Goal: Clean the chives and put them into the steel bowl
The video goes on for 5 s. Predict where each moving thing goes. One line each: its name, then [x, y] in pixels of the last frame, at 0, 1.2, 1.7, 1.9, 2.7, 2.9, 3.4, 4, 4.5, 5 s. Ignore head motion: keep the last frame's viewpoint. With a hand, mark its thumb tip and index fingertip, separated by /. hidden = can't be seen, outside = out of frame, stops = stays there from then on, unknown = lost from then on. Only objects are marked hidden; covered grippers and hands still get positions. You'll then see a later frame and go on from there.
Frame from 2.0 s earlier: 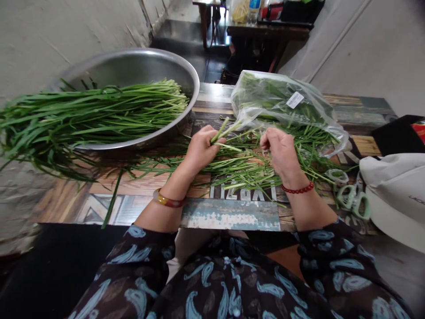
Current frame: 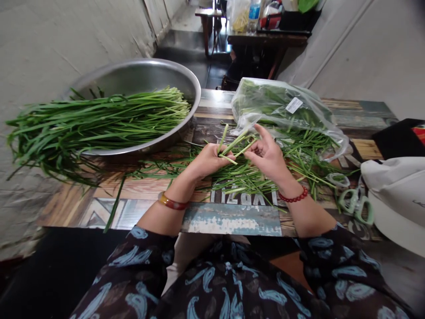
handful of green chives: [223, 152] [222, 152] [224, 153] [225, 154] [218, 147] [219, 149] [217, 149] [204, 140] [208, 143] [223, 155]
left hand: [237, 160]/[231, 164] [236, 159]/[230, 163] [236, 159]/[228, 165] [234, 159]/[227, 165] [230, 153]/[226, 154] [225, 151]/[222, 157] [221, 151]/[217, 159] [214, 136]/[215, 140] [222, 140]/[222, 145] [239, 163]/[235, 168]

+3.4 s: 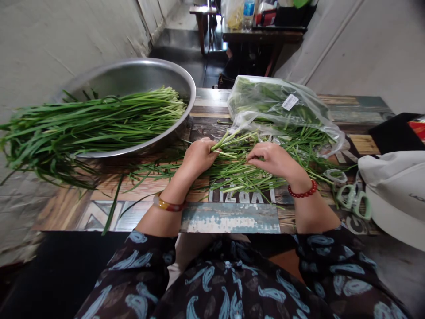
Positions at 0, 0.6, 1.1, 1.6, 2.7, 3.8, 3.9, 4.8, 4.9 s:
handful of green chives: [214, 149] [200, 140] [204, 143] [220, 155] stops
left hand: [218, 150]/[215, 158] [211, 135]/[212, 139] [218, 140]/[218, 145] [236, 162]/[232, 167] [233, 158]/[226, 164] [231, 157]/[225, 161] stops
right hand: [248, 161]/[247, 165] [249, 164]/[249, 166] [250, 149]/[251, 155] [240, 153]/[238, 154] [244, 151]/[242, 131] [250, 142]/[250, 145] [245, 147]/[245, 151] [265, 132]/[256, 142] [274, 130]/[258, 137]

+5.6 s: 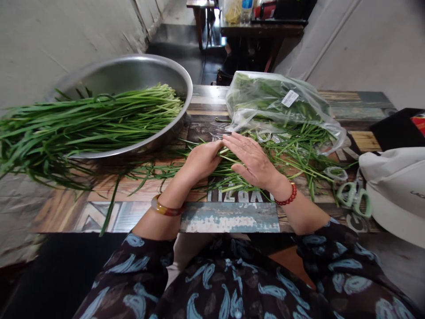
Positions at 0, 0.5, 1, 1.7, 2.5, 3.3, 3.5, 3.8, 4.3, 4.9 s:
handful of green chives: [220, 152] [224, 151] [205, 142] [202, 141] [203, 141] [208, 144] [215, 148] [218, 151] [219, 151] [216, 148]
left hand: [217, 156]/[227, 148] [228, 154]/[229, 151] [206, 140]/[210, 141] [216, 140]/[214, 148] [215, 137]/[214, 146] [223, 144]/[222, 148] [231, 149]/[229, 156] [235, 157]/[230, 161] [236, 157]/[229, 162] [235, 150]/[233, 154]
right hand: [231, 168]/[222, 139] [236, 152]/[225, 135] [246, 164]/[249, 166] [255, 140]/[256, 148] [245, 157]/[246, 160] [246, 150]/[242, 142] [244, 151]/[242, 139] [240, 151]/[238, 139] [239, 152]/[238, 135] [242, 150]/[239, 147]

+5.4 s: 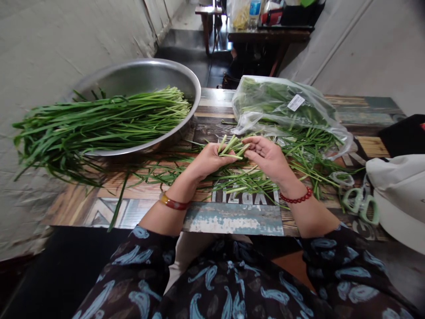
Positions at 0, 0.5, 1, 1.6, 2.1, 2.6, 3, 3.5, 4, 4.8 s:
handful of green chives: [223, 152] [224, 150] [225, 152] [222, 151] [229, 153] [230, 154] [228, 152] [213, 141] [210, 142] [225, 154]
left hand: [241, 161]/[234, 162] [243, 158]/[233, 161] [243, 160]/[234, 162] [241, 158]/[231, 160] [239, 158]/[227, 163] [235, 157]/[225, 164] [234, 156]/[227, 162] [226, 141]/[222, 148] [225, 141]/[224, 146] [242, 163]/[232, 166]
right hand: [243, 154]/[242, 145] [246, 151]/[245, 137] [248, 151]/[244, 148] [271, 129]/[266, 144] [241, 151]/[243, 155] [248, 141]/[247, 149] [244, 148]/[246, 152] [259, 142]/[257, 152] [250, 162]/[248, 166] [249, 146]/[248, 152]

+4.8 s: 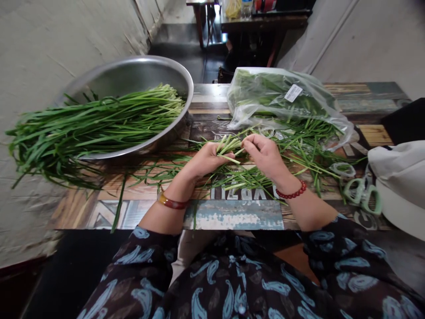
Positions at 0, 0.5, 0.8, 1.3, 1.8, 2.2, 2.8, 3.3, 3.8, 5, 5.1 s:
handful of green chives: [220, 151] [222, 150] [221, 150] [221, 150] [219, 150] [226, 154] [188, 139] [156, 147] [132, 150] outside outside
left hand: [238, 159]/[228, 163] [238, 158]/[230, 162] [237, 158]/[231, 160] [236, 157]/[231, 160] [230, 149]/[225, 157] [232, 155]/[228, 160] [205, 115]/[206, 123] [147, 100]/[163, 121] [57, 71]/[101, 114] unknown
right hand: [246, 141]/[244, 148] [242, 148]/[244, 149] [250, 137]/[250, 142] [244, 146]/[244, 147] [237, 155]/[240, 151] [235, 152]/[241, 157] [244, 147]/[242, 126] [147, 166]/[168, 163] [199, 178]/[218, 178] [204, 197]/[203, 193] [219, 189]/[214, 183]

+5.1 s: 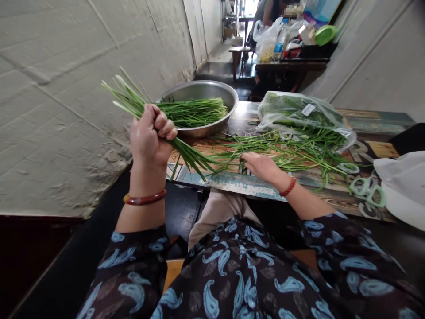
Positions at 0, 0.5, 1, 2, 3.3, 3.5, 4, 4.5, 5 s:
handful of green chives: [166, 134] [207, 157] [237, 163] [192, 106] hidden hidden hidden hidden hidden
single chive stalk: hidden hidden hidden hidden [252, 135] [258, 141] [251, 141] [240, 151] [235, 157]
left hand: [151, 96]/[155, 113] [218, 143]/[215, 150] [248, 168]/[246, 169] [203, 110]/[198, 95] [250, 142]/[251, 140] [254, 145]/[256, 146] [253, 136]/[254, 137] stops
right hand: [246, 163]/[242, 161] [281, 139]/[282, 128] [242, 143]/[232, 154] [295, 122]/[285, 126] [301, 120]/[296, 124] [295, 123]/[291, 125] [274, 135]/[269, 132] [272, 138]/[268, 138] [269, 139]/[267, 140]

